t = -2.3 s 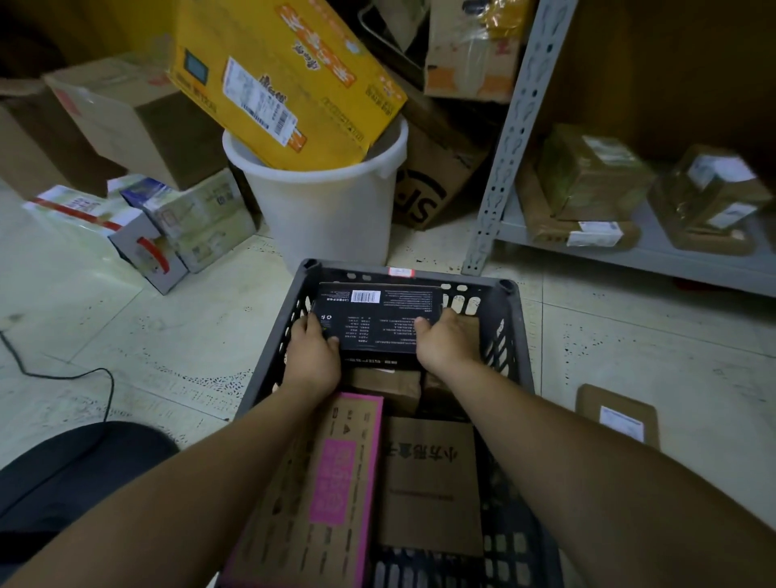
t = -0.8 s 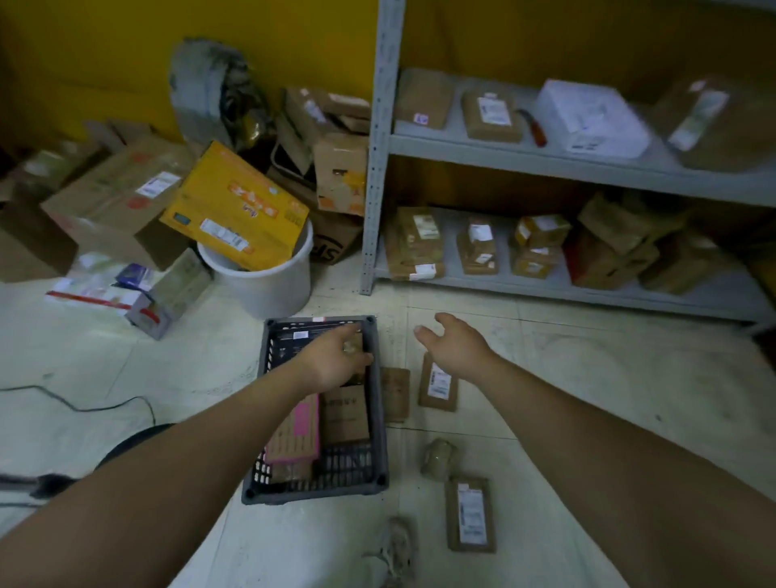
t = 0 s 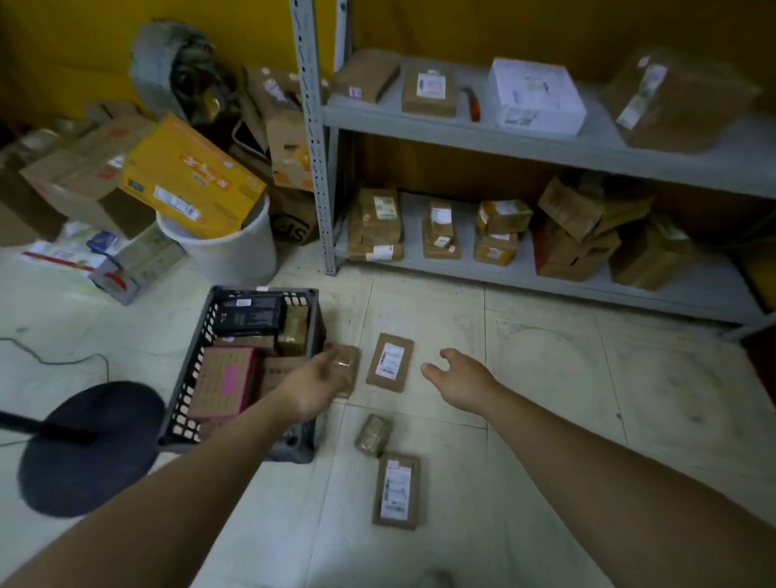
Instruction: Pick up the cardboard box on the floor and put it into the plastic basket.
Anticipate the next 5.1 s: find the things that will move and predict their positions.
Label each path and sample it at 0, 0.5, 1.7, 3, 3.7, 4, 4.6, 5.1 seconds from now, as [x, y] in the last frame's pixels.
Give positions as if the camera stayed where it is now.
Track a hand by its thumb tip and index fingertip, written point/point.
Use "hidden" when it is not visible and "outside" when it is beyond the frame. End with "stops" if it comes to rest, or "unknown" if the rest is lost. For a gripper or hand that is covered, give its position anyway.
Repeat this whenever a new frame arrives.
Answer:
flat cardboard box with white label and red sticker: [396, 490] [396, 490] [356, 411] [271, 370] [281, 377] [281, 377] [272, 378] [273, 376]
left hand: [351, 380]/[340, 352] [375, 472]/[363, 454] [334, 404]/[331, 380] [246, 376]/[249, 372] [259, 380]/[247, 360] [258, 384]/[247, 360] [244, 378]/[237, 356] [249, 359]/[246, 331]
right hand: [422, 362]/[442, 349] [407, 446]/[420, 434] [377, 363]/[387, 366] [270, 352]/[290, 338] [276, 372]/[301, 349] [276, 376]/[292, 352] [259, 370]/[277, 358] [287, 355]/[310, 354]

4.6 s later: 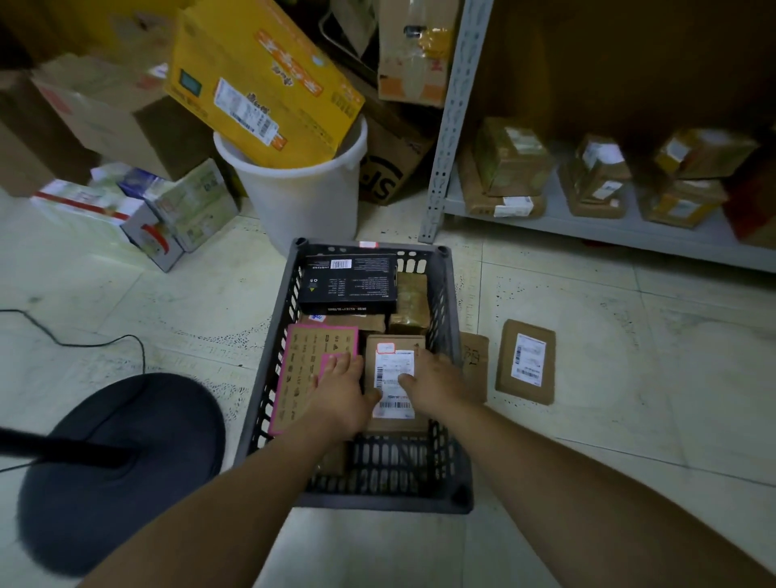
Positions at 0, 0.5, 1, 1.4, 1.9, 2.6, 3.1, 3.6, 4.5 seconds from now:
flat cardboard box with white label: [526, 360] [526, 360] [526, 360] [526, 360] [528, 363] [648, 261] outside hidden [393, 360]
left hand: [378, 383]/[358, 346] [514, 352]/[463, 291] [658, 329]/[598, 299] [570, 356]/[534, 345] [541, 378]/[521, 374] [670, 294]/[631, 264] unknown
right hand: [399, 371]/[418, 351] [589, 347]/[599, 345] [730, 306]/[720, 306] [600, 344]/[602, 344] [546, 377]/[542, 376] [718, 237]/[724, 229] outside unknown

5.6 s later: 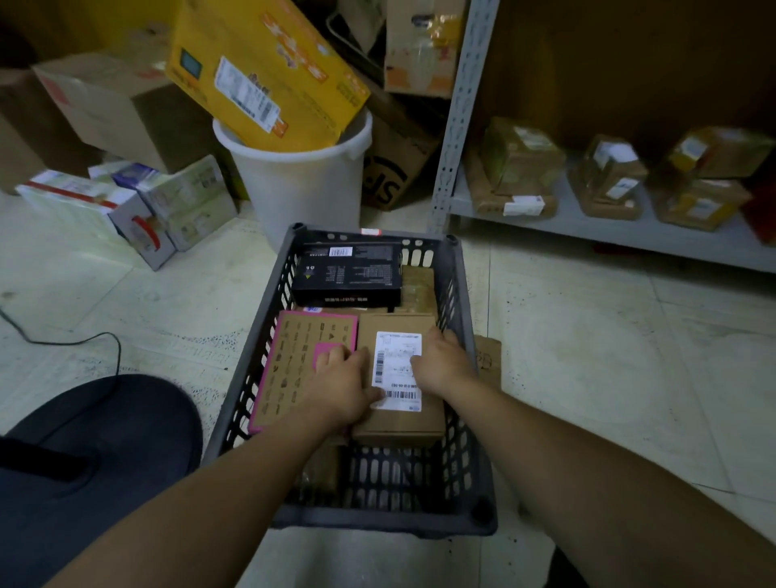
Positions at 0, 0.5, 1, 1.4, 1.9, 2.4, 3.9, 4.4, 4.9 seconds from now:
cardboard box with handwritten characters: [489, 361] [489, 361] [489, 361] [490, 368] [494, 378] [543, 330] [394, 426] [391, 437] [397, 437]
left hand: [385, 387]/[369, 346] [482, 349]/[471, 305] [531, 374]/[500, 347] [497, 378]/[465, 354] [492, 386]/[468, 388] [534, 342]/[510, 326] [390, 418]/[371, 376] [378, 447]/[364, 395] [387, 455]/[365, 403]
right hand: [415, 356]/[431, 327] [499, 330]/[526, 313] [548, 343]/[564, 332] [509, 356]/[514, 351] [497, 370]/[495, 373] [551, 320]/[553, 320] [397, 395]/[439, 346] [383, 438]/[429, 362] [383, 441]/[424, 365]

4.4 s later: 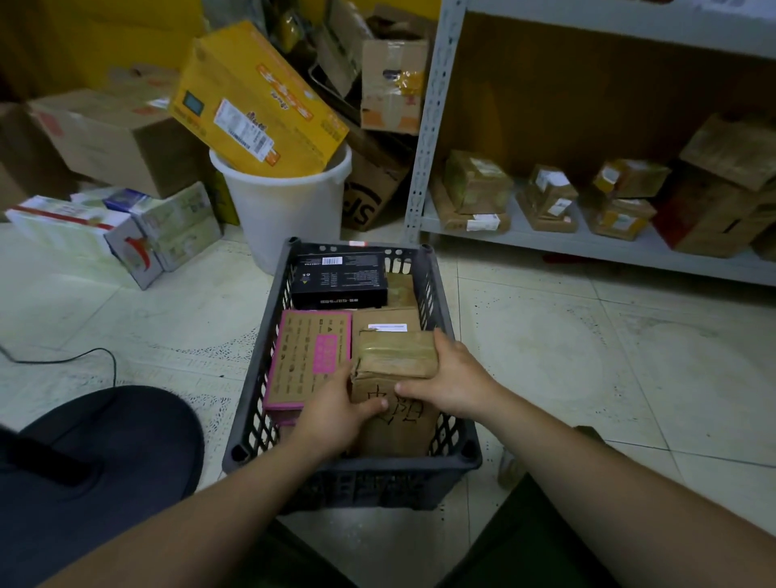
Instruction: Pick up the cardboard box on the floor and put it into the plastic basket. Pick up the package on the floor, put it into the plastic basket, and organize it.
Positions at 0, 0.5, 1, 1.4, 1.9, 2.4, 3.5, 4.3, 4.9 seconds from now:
cardboard box with handwritten characters: [395, 390] [400, 392] [397, 413] [385, 428] [388, 433] [394, 441] stops
small tape-wrapped brown package: [510, 469] [510, 469] [510, 469] [510, 469] [510, 469] [510, 469] [524, 455] [570, 327] [420, 333]
left hand: [386, 399]/[370, 362] [393, 405]/[371, 370] [387, 415]/[379, 419] [376, 441]/[361, 437] [387, 450]/[371, 445] [409, 398]/[399, 382] [546, 458]/[511, 441] [570, 316]/[555, 318] [415, 335]/[413, 334]
right hand: [391, 386]/[422, 331] [391, 390]/[417, 336] [392, 417]/[418, 376] [392, 439]/[419, 407] [409, 444]/[419, 415] [412, 381]/[424, 374] [541, 433]/[553, 427] [600, 307]/[608, 292] [453, 299]/[443, 310]

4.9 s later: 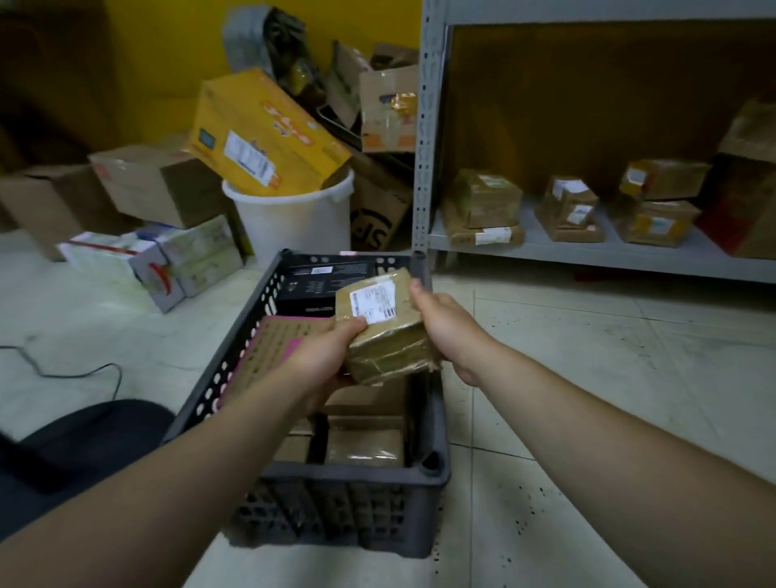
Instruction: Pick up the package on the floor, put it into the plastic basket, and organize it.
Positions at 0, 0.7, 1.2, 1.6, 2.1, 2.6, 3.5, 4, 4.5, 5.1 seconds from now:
small tape-wrapped brown package: [386, 326] [348, 404] [351, 401] [347, 397] [351, 384] [355, 403] [335, 390] [329, 378] [360, 398] [370, 403]
left hand: [366, 319]/[372, 323] [335, 401]/[332, 398] [337, 395]/[328, 398] [329, 386]/[329, 386] [329, 387]/[327, 366] [329, 373]/[328, 386] [303, 371]/[311, 387] [310, 356]/[314, 353] [332, 349]/[347, 375] [335, 401]/[349, 359]
right hand: [407, 276]/[410, 299] [346, 382]/[361, 379] [348, 379]/[363, 372] [344, 371]/[360, 375] [342, 371]/[377, 349] [340, 399]/[380, 351] [328, 373]/[355, 335] [337, 332]/[357, 335] [362, 359]/[369, 376] [371, 363]/[381, 383]

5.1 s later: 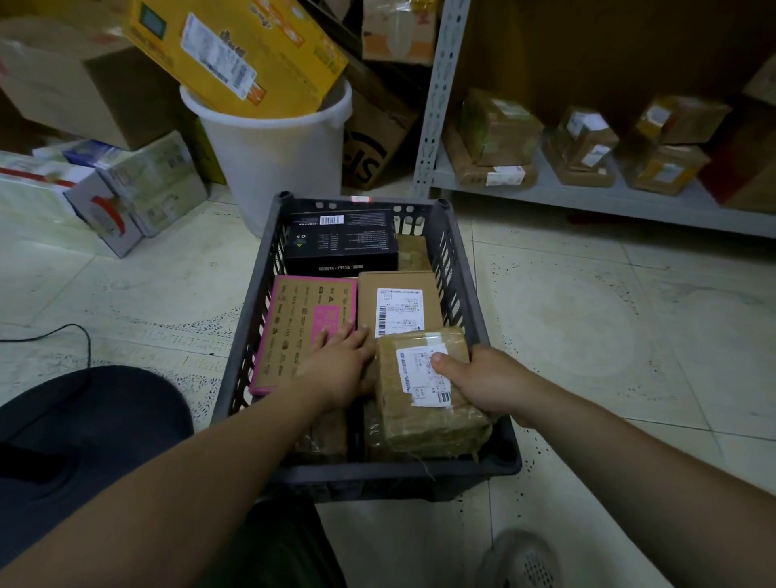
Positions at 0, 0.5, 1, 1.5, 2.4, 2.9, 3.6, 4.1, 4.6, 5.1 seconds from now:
small tape-wrapped brown package: [427, 390] [420, 394] [415, 396] [414, 384] [412, 407] [421, 405] [413, 410] [414, 414] stops
left hand: [374, 380]/[382, 332] [371, 363]/[375, 325] [369, 341]/[370, 348] [388, 376]/[378, 365] [387, 395]/[372, 377] [391, 368]/[383, 386] [401, 393]/[390, 393] [401, 408]/[396, 404] [401, 420]/[396, 415] [386, 372]/[384, 405]
right hand: [430, 351]/[433, 367] [422, 358]/[426, 372] [415, 363]/[431, 373] [408, 352]/[431, 335] [403, 356]/[422, 353] [412, 343]/[426, 338] [406, 351]/[429, 350] [407, 369]/[428, 358] [406, 381]/[421, 390] [420, 384]/[429, 396]

